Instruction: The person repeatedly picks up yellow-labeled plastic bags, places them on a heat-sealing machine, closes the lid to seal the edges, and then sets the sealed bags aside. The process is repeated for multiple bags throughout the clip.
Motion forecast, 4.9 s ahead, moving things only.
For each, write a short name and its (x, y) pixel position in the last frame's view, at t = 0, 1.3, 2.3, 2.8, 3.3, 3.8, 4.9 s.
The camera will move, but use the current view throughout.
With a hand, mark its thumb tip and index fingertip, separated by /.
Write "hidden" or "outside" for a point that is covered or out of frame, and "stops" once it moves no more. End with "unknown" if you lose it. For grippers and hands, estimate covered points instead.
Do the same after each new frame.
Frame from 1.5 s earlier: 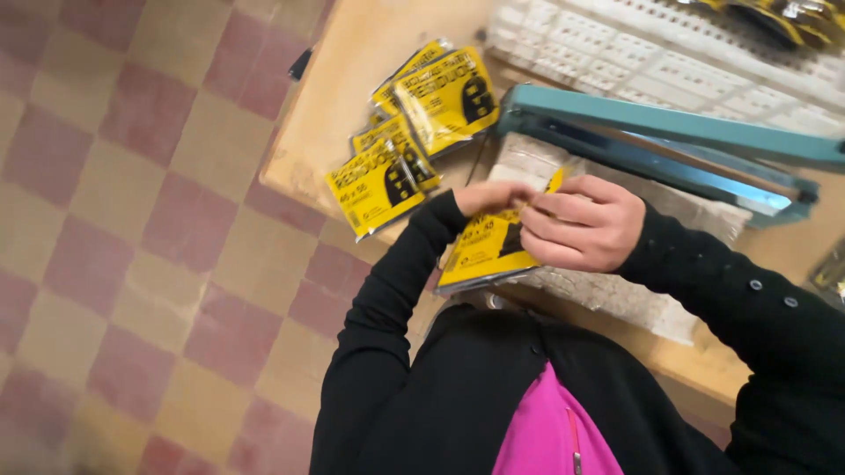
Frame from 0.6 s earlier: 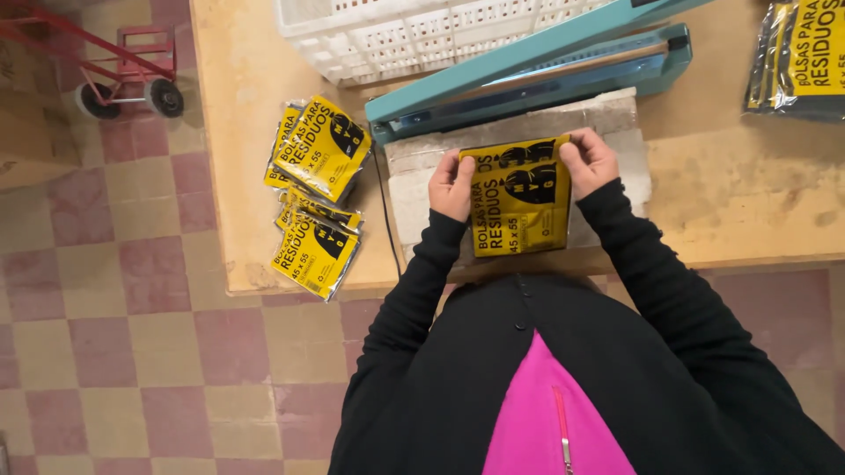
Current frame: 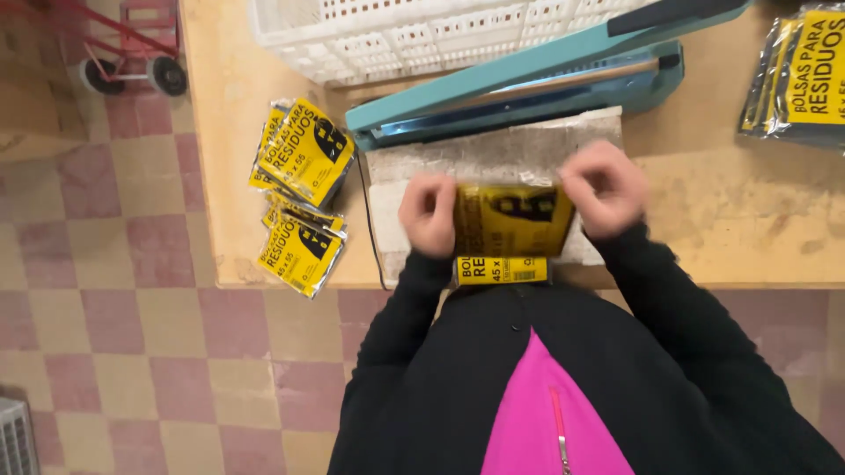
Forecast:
teal heat sealer lid: (548, 58) (546, 72) (541, 95) (534, 92) (543, 75) stops
yellow-labeled bag pack: (511, 219) (497, 161) (495, 161) (495, 157) (503, 162) (500, 187) (489, 169)
left hand: (450, 188)/(450, 188) (442, 137)/(433, 140) (525, 207)/(521, 171) (528, 201)/(515, 188) (459, 155)/(448, 149) (445, 197)/(433, 184) (437, 136)/(426, 145)
right hand: (573, 174)/(571, 174) (504, 82)/(522, 84) (496, 75)/(523, 64) (503, 71)/(525, 60) (533, 152)/(549, 134) (543, 161)/(539, 147) (528, 109)/(541, 106)

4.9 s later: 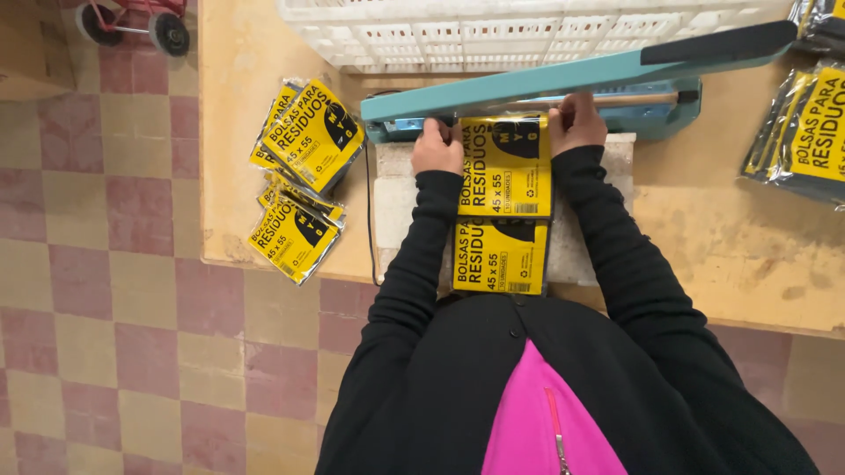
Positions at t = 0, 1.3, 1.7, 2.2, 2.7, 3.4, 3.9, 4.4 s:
teal heat sealer lid: (576, 75) (548, 99) (547, 102) (551, 102) (553, 95) (569, 84) (582, 84) (582, 84)
yellow-labeled bag pack: (506, 165) (508, 165) (509, 166) (514, 168) (519, 164) (526, 150) (537, 177) (586, 227)
left hand: (456, 125)/(444, 132) (460, 128)/(450, 140) (465, 153)/(451, 161) (474, 173)/(458, 169) (494, 152)/(460, 129) (496, 130)/(462, 116) (499, 163)/(496, 137) (533, 195)/(524, 193)
right hand: (553, 108)/(567, 106) (516, 75)/(543, 75) (515, 90)/(543, 84) (512, 101)/(544, 84) (510, 96)/(546, 84) (522, 69)/(551, 59) (578, 150)/(598, 116) (631, 178)/(643, 167)

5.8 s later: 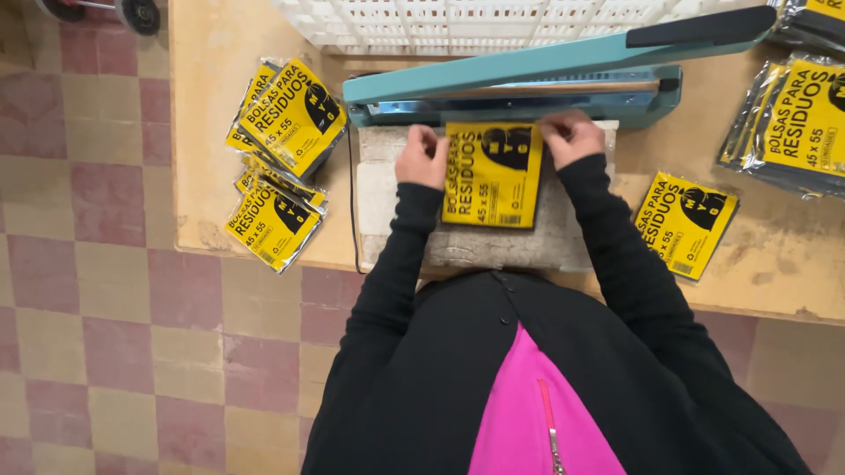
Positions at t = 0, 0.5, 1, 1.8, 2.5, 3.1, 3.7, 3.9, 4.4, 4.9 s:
teal heat sealer lid: (557, 59) (557, 59) (538, 77) (518, 86) (519, 58) (579, 58) stops
yellow-labeled bag pack: (491, 175) (496, 145) (499, 148) (496, 138) (496, 138) (496, 138) (579, 141) (668, 208) (702, 224) (702, 224)
yellow-labeled bag pack: (293, 115) (293, 115) (293, 115) (300, 102) (286, 89) (329, 189) (413, 209) (458, 217) (491, 227) (494, 202)
left hand: (447, 140)/(433, 141) (446, 112)/(433, 117) (449, 115)/(438, 120) (308, 80)/(273, 55) (258, 93)/(252, 75) (294, 182)/(291, 186) (365, 212)/(361, 211) (413, 214)/(412, 211) (434, 209)/(440, 209) (440, 168)/(429, 167)
right hand: (544, 124)/(546, 120) (546, 99)/(560, 100) (509, 65)/(536, 58) (508, 72)/(526, 65) (505, 51)/(531, 45) (554, 77)/(553, 84) (616, 136)/(636, 134) (700, 199)/(723, 190) (528, 233)/(528, 203) (542, 151)/(540, 149)

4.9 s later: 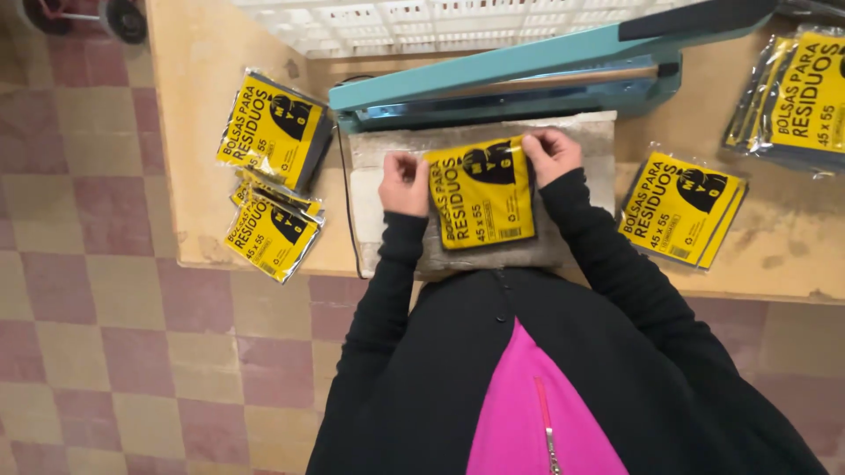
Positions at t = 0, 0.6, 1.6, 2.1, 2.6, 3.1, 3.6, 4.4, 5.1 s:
teal heat sealer lid: (549, 55) (549, 55) (511, 77) (513, 80) (522, 74) (534, 82) (572, 55) stops
yellow-labeled bag pack: (481, 193) (487, 149) (485, 153) (485, 153) (485, 153) (485, 153) (496, 133) (719, 211) (719, 211)
yellow-labeled bag pack: (271, 129) (271, 129) (271, 129) (290, 129) (270, 125) (272, 184) (362, 210) (501, 200) (493, 191)
left hand: (425, 161)/(413, 162) (436, 114)/(423, 119) (424, 116)/(411, 128) (260, 102)/(237, 94) (218, 94)/(214, 93) (191, 177)/(190, 174) (292, 227)/(285, 219) (436, 178)/(439, 175) (433, 172)/(436, 166)
right hand: (528, 138)/(526, 136) (537, 90)/(545, 91) (490, 72)/(516, 60) (489, 79)/(515, 71) (483, 73)/(510, 61) (507, 51)/(515, 42) (523, 115)/(545, 96) (567, 207)/(564, 161) (557, 156)/(553, 140)

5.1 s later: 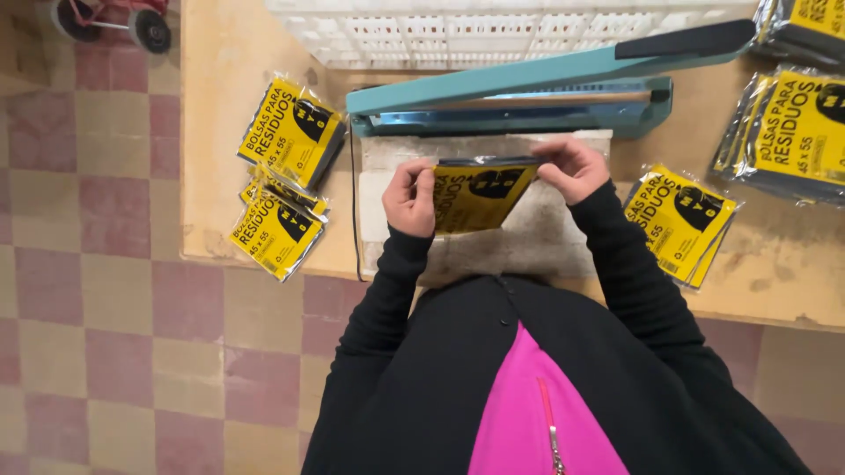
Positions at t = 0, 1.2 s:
yellow-labeled bag pack: (482, 194) (497, 142)
left hand: (427, 172)/(430, 168) (508, 206)/(524, 187)
right hand: (542, 166)/(539, 151) (569, 89)/(571, 95)

